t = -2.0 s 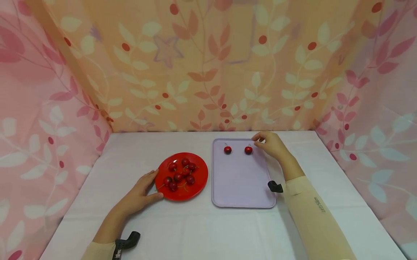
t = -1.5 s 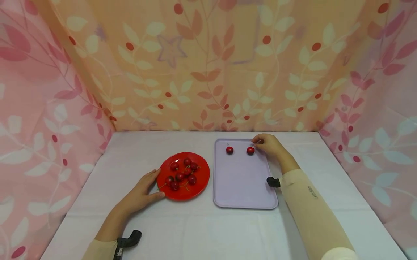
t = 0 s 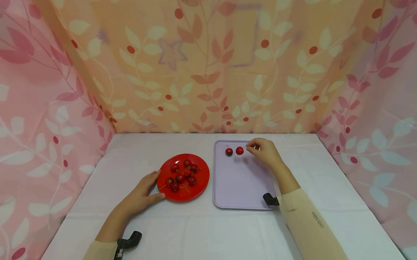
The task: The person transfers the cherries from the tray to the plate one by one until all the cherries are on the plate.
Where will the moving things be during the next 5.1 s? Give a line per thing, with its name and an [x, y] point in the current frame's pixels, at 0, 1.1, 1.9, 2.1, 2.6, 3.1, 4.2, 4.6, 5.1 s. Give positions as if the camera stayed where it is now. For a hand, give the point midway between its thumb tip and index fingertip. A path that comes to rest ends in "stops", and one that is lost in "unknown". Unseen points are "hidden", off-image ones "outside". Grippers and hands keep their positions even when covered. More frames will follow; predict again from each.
red cherry with stem: [240, 150] [220, 166] [210, 174] [207, 175] [200, 173] [196, 176] stops
right hand: [246, 148] [228, 163] [216, 171] [212, 170] [204, 169] [201, 171] [209, 170] [214, 168] [225, 160]

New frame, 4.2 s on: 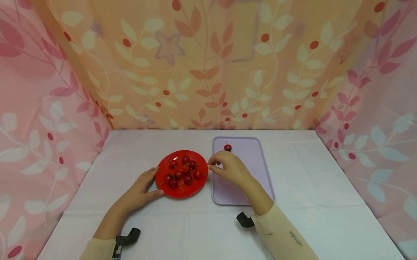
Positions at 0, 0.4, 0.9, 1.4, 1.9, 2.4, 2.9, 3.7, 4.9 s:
red cherry with stem: [227, 148] [227, 148] [227, 148] [227, 148] [227, 148] [225, 149] [223, 148] [221, 145] [206, 161]
right hand: [208, 167] [213, 165] [223, 157] [230, 142] [229, 142] [225, 145] [228, 146] [228, 147] [215, 163]

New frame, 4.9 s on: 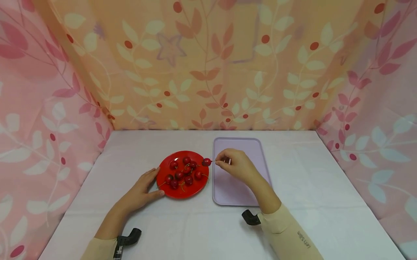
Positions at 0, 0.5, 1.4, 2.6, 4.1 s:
red cherry with stem: [207, 162] [196, 175] [183, 186] stops
right hand: [215, 164] [202, 175] [189, 185] [213, 179] [282, 180]

